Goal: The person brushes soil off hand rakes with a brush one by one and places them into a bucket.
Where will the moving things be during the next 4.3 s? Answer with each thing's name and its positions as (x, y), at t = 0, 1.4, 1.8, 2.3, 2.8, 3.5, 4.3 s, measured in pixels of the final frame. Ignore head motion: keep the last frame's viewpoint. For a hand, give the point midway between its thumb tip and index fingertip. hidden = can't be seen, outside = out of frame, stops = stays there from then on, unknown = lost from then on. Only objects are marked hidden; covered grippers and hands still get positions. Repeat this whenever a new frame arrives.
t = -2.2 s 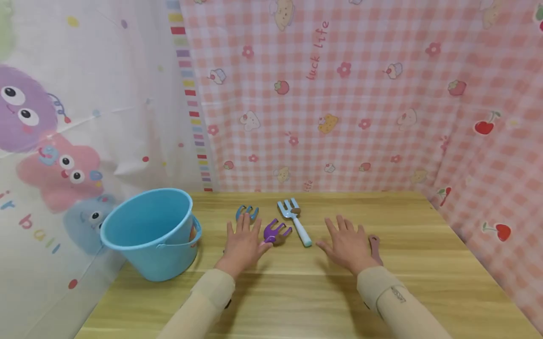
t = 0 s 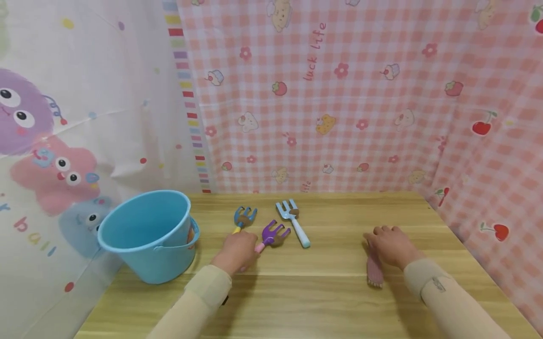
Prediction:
dusty pink brush: (373, 263) (368, 263) (363, 261) (358, 260) (353, 258) (357, 252) (352, 247)
right hand: (363, 237) (368, 248) (368, 250) (366, 256) (360, 259) (363, 258) (358, 254)

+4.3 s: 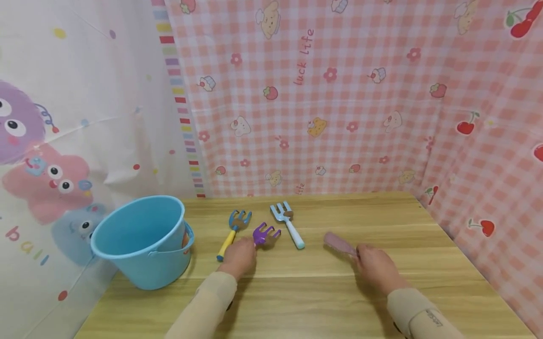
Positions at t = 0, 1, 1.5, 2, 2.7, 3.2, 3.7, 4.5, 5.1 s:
purple hand rake with pink handle: (260, 238) (270, 236) (271, 242) (275, 244) (272, 246) (272, 248) (274, 249) stops
dusty pink brush: (344, 247) (334, 239) (310, 241) (301, 249) (296, 252) (299, 254) (302, 251) (300, 256) (303, 253)
left hand: (253, 245) (259, 247) (261, 251) (266, 252) (264, 256) (263, 258) stops
right hand: (351, 253) (335, 243) (313, 243) (305, 250) (301, 253) (302, 257) (304, 255) (303, 264) (306, 259)

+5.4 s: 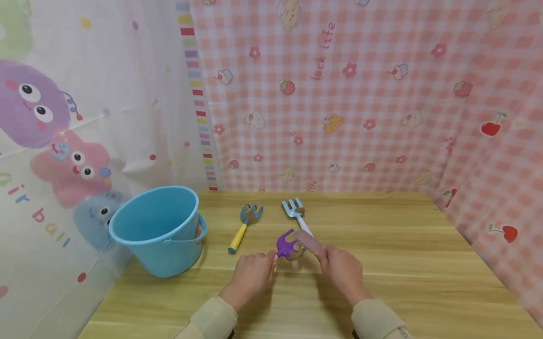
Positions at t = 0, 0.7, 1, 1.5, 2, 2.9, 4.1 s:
dusty pink brush: (315, 247) (318, 254) (318, 253) (315, 253) (319, 253) (323, 250) (335, 252)
right hand: (319, 254) (321, 262) (322, 261) (319, 261) (322, 260) (328, 256) (336, 260)

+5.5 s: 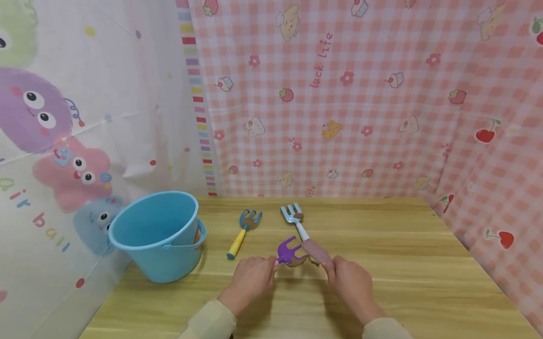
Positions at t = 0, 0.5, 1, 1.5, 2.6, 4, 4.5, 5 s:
dusty pink brush: (321, 255) (309, 261) (318, 254) (315, 258) (329, 253) (311, 259) (308, 260) (313, 261)
right hand: (327, 264) (314, 268) (321, 263) (321, 266) (330, 261) (316, 266) (314, 267) (318, 269)

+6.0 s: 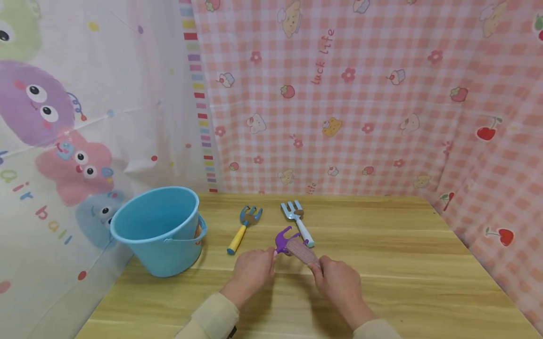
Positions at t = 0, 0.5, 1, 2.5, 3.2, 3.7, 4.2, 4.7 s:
dusty pink brush: (307, 256) (314, 256) (319, 254) (318, 251) (314, 258) (320, 253) (309, 258) (314, 256)
right hand: (313, 263) (318, 265) (323, 263) (320, 260) (319, 267) (324, 263) (314, 267) (320, 266)

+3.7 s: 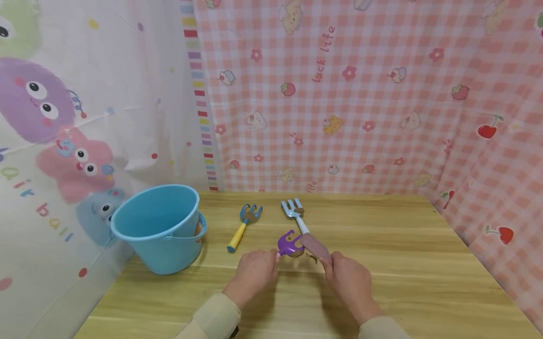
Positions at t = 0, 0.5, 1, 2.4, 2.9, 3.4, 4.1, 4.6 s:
dusty pink brush: (320, 251) (309, 255) (314, 254) (312, 255) (317, 252) (308, 258) (325, 251) (311, 256)
right hand: (324, 261) (314, 265) (320, 264) (317, 265) (321, 261) (315, 268) (328, 261) (317, 266)

